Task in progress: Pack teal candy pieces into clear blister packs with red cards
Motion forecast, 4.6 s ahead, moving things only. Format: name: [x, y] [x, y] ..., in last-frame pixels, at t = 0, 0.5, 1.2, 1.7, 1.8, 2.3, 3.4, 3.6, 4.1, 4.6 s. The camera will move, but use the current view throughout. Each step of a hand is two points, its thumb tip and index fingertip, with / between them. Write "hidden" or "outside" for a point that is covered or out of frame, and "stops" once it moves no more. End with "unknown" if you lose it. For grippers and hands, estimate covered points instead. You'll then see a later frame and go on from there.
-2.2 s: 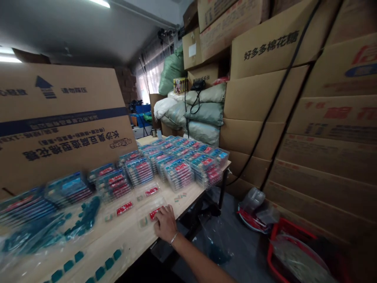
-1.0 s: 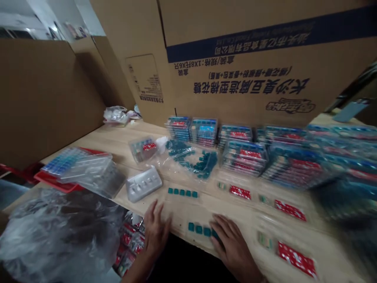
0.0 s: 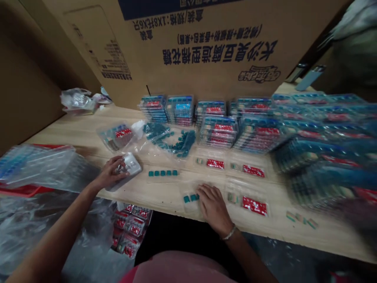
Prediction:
teal square candy piece: hidden hidden hidden hidden hidden hidden hidden hidden [172, 159] [169, 199]
left hand: [128, 173]/[125, 168] [130, 174]/[126, 168] [129, 170]/[131, 171] [161, 215]/[171, 212] [162, 212]/[174, 207] [165, 190]/[171, 185] [169, 144]/[168, 143] [162, 143]/[161, 144] [173, 161]/[169, 160] [157, 190]/[158, 191]
right hand: [205, 199]/[195, 192] [199, 193]/[193, 189] [186, 195]/[181, 187] [187, 191]/[183, 182] [192, 190]/[187, 183] [198, 163]/[196, 166] [178, 145]/[177, 145] [177, 146]/[173, 146] [173, 165]/[171, 159] [171, 200]/[170, 201]

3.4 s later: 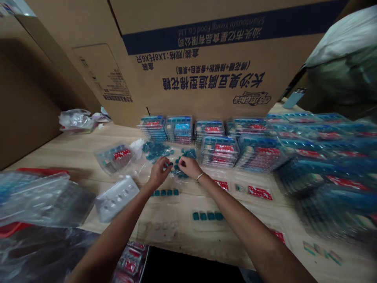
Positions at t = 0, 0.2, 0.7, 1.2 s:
teal square candy piece: hidden hidden [175, 184] [172, 231]
left hand: [171, 165]/[169, 165] [163, 166]/[162, 166] [176, 186]/[172, 185] [159, 220]/[159, 221]
right hand: [180, 165]/[178, 165] [179, 166]/[174, 166] [176, 190]/[173, 184] [175, 233]/[174, 234]

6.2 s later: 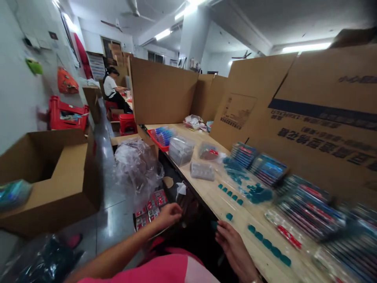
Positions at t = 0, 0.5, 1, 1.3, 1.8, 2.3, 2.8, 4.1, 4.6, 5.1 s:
teal square candy piece: [214, 226] [229, 236] [245, 247] [255, 255] [233, 209] [234, 208] [234, 208] hidden hidden hidden
teal square candy piece: hidden hidden hidden hidden hidden hidden hidden [255, 180] [255, 195] [256, 213]

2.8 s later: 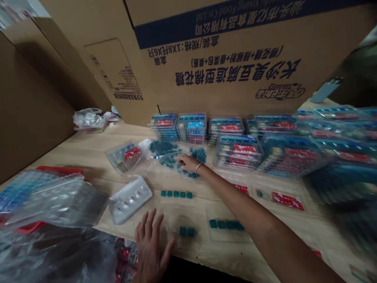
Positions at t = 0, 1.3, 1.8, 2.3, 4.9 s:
teal square candy piece: hidden [181, 175] [188, 196] [198, 223] hidden
right hand: [180, 167]/[178, 164] [174, 183]/[175, 175] unknown

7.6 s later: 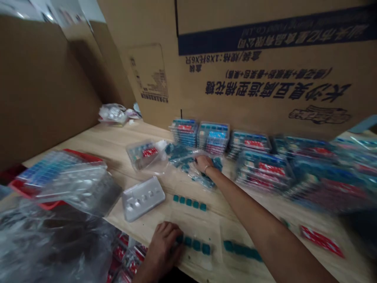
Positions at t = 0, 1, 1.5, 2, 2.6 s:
teal square candy piece: hidden [197, 260] [197, 281] outside [176, 279]
left hand: [181, 244]/[185, 237] [202, 274]/[194, 262] outside/[195, 278] outside outside/[171, 271]
right hand: [195, 163]/[195, 163] [199, 262]/[194, 252] outside/[194, 273] outside [177, 279]/[179, 270]

